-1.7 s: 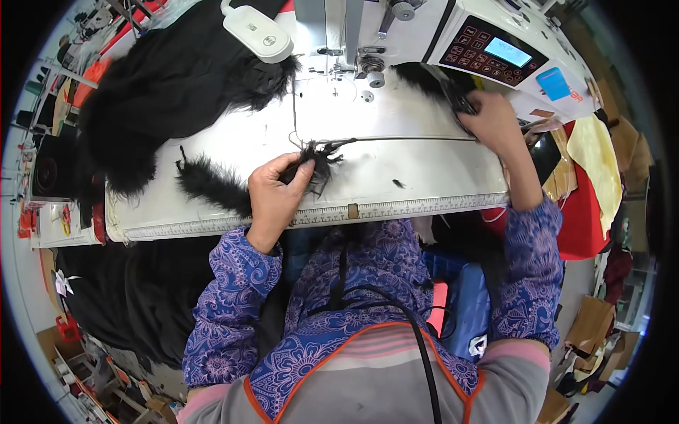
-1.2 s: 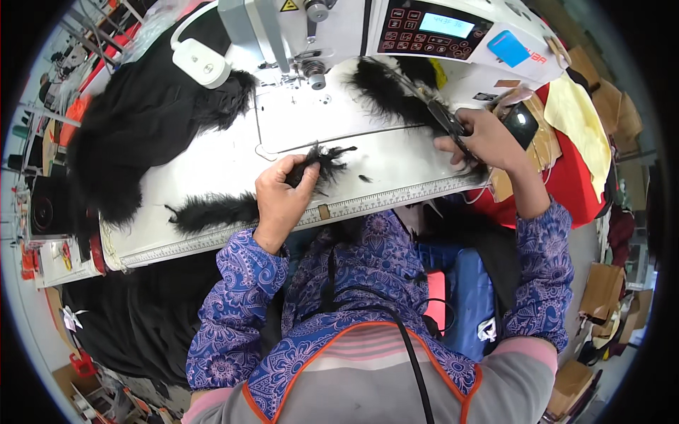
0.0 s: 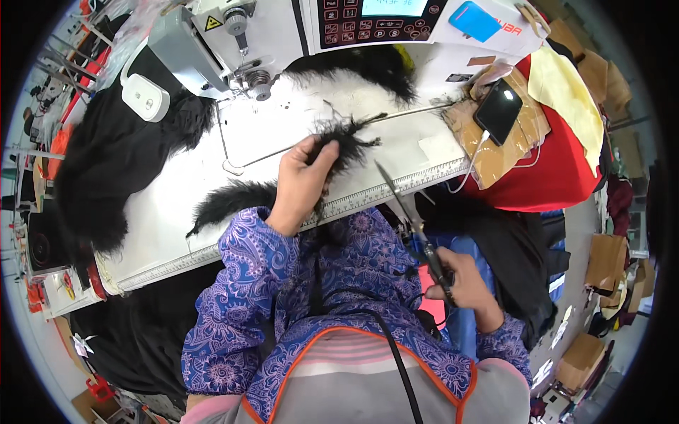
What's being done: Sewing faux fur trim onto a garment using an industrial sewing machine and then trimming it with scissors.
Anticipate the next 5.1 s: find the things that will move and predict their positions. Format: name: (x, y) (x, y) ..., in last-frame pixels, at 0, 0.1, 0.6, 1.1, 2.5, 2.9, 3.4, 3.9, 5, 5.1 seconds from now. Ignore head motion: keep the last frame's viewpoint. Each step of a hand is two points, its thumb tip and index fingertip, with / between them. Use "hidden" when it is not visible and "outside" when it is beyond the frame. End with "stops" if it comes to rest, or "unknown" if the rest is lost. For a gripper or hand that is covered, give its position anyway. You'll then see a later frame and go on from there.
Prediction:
large black-handled scissors: (419, 233) (416, 247) (422, 259) (428, 267) (374, 176) (380, 176) (386, 172) (431, 173) (424, 129) (401, 98)
black faux fur strip: (265, 195) (272, 204) (304, 226) (345, 235) (269, 250) (243, 253) (241, 248) (316, 111) (342, 94) (334, 69)
left hand: (336, 145)/(339, 148) (347, 161)/(348, 166) (373, 183)/(368, 181) (401, 223)/(392, 216) (236, 270)/(235, 256) (203, 271)/(200, 265) (193, 267)/(188, 263) (274, 135)/(273, 136) (253, 259)/(253, 255) (253, 269)/(253, 264)
right hand: (420, 298)/(439, 273) (410, 299)/(434, 274) (412, 308)/(435, 284) (413, 303)/(426, 294) (353, 205)/(360, 199) (356, 204)/(364, 196) (362, 202)/(370, 195) (424, 207)/(429, 201) (434, 156)/(454, 145) (404, 122)/(429, 116)

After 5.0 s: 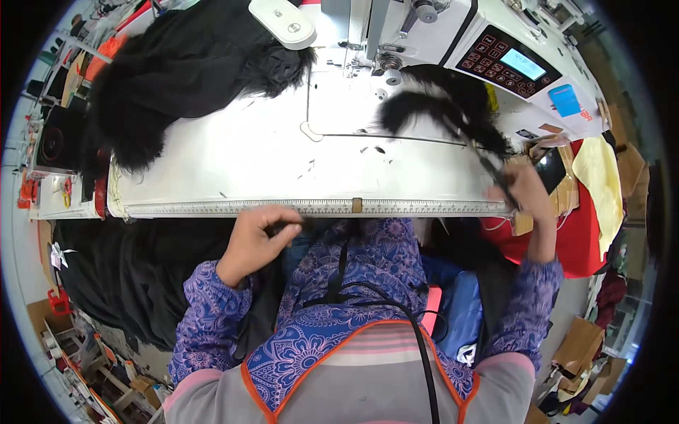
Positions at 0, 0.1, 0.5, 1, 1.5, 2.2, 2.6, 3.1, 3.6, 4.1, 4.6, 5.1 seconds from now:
large black-handled scissors: (488, 167) (477, 133) (469, 108) (459, 118) (452, 113) (452, 113) (452, 113) (452, 113) (452, 113) (451, 105) (485, 126) (445, 209)
black faux fur strip: (440, 109) (438, 84) (465, 92) stops
long black faux fur strip: hidden hidden hidden hidden (82, 214) (341, 231) (308, 194) (244, 250) (345, 233) (339, 228) (334, 209) (378, 238)
left hand: (295, 228)/(297, 224) (287, 237)/(289, 232) (152, 215)/(150, 216) (116, 216)/(127, 224) (107, 212)/(116, 204) (339, 236)/(337, 229) (292, 181)/(305, 195) (99, 245)/(107, 244) (338, 245)/(339, 235) (324, 214)/(324, 216) (319, 204)/(314, 192) (371, 235)/(367, 225)
right hand: (487, 193)/(506, 190) (472, 154)/(492, 157) (462, 124)/(477, 115) (469, 139)/(472, 122) (417, 183)/(413, 164) (349, 224)/(350, 220) (310, 252)/(310, 217) (369, 247)/(369, 241) (361, 235)/(362, 225) (457, 126)/(466, 113) (467, 132)/(489, 149) (405, 251)/(419, 229)

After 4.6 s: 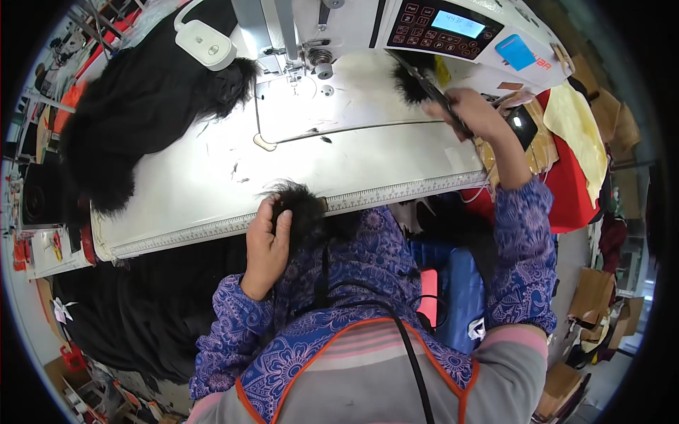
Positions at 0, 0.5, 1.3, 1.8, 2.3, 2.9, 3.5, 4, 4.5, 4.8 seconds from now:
large black-handled scissors: (438, 98) (413, 189) (399, 181) (389, 176) (398, 171) (506, 101) (368, 198) (382, 198) (380, 197) (386, 191)
long black faux fur strip: (300, 212) (352, 232) (351, 229) (323, 216) (281, 225) (365, 104) (378, 105) (384, 102) stops
black faux fur strip piece: hidden hidden hidden hidden hidden hidden hidden (288, 173) (343, 231) (347, 229)
left hand: (286, 210)/(280, 199) (344, 230)/(339, 221) (339, 234)/(333, 225) (277, 236)/(273, 224) (202, 247)/(197, 238) (289, 133)/(283, 126) (315, 131)/(308, 129) (289, 145)/(292, 134) (336, 239)/(328, 210) (332, 248)/(329, 234)
right hand: (423, 108)/(449, 120) (383, 239)/(393, 215) (371, 223)/(383, 213) (375, 204)/(382, 198) (375, 201)/(387, 196) (466, 124)/(489, 126) (372, 247)/(387, 236) (380, 244)/(402, 229) (354, 238)/(366, 223) (366, 230)/(377, 220)

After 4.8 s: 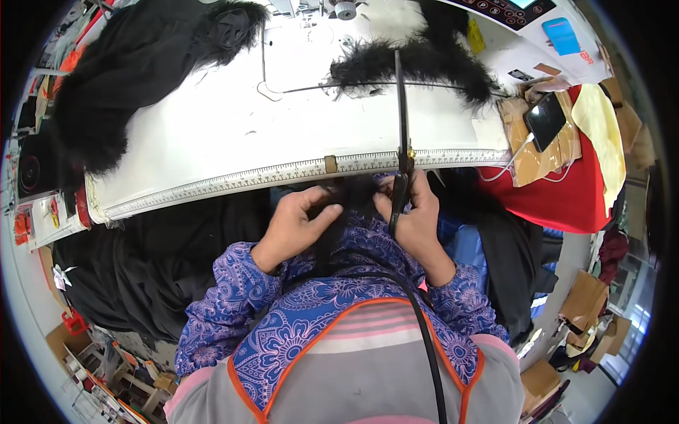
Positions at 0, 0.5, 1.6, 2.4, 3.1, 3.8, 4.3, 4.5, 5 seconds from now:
large black-handled scissors: (404, 157) (415, 141) (511, 73) (339, 161) (385, 200) (440, 170) (513, 176) (502, 177) (488, 140)
black faux fur strip piece: (355, 193) (317, 182) (361, 76) (381, 74) stops
left hand: (338, 213)/(335, 198) (243, 205)/(244, 194) (250, 101)/(250, 101) (279, 96)/(275, 92) (188, 236)/(189, 218) (221, 166)/(220, 157) (102, 198)/(96, 196) (89, 202)/(87, 200) (97, 166)/(96, 175)
right hand: (377, 197)/(390, 187) (387, 171)/(403, 162) (481, 96)/(499, 96) (345, 205)/(360, 203) (410, 247)/(431, 221) (456, 230)/(472, 208) (500, 211)/(514, 207) (506, 206)/(503, 186) (490, 158)/(504, 152)

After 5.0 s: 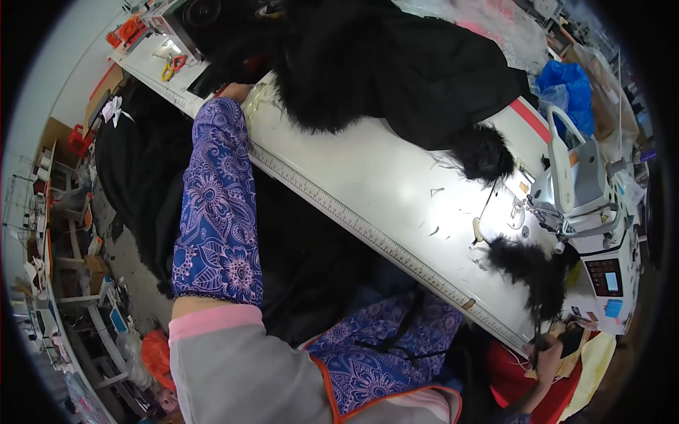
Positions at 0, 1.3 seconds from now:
large black-handled scissors: (536, 339) (538, 299)
black faux fur trim length: (225, 74) (417, 287)
left hand: (252, 86)/(240, 89) (391, 219)/(397, 207)
right hand: (525, 349)/(534, 350) (425, 305)/(423, 306)

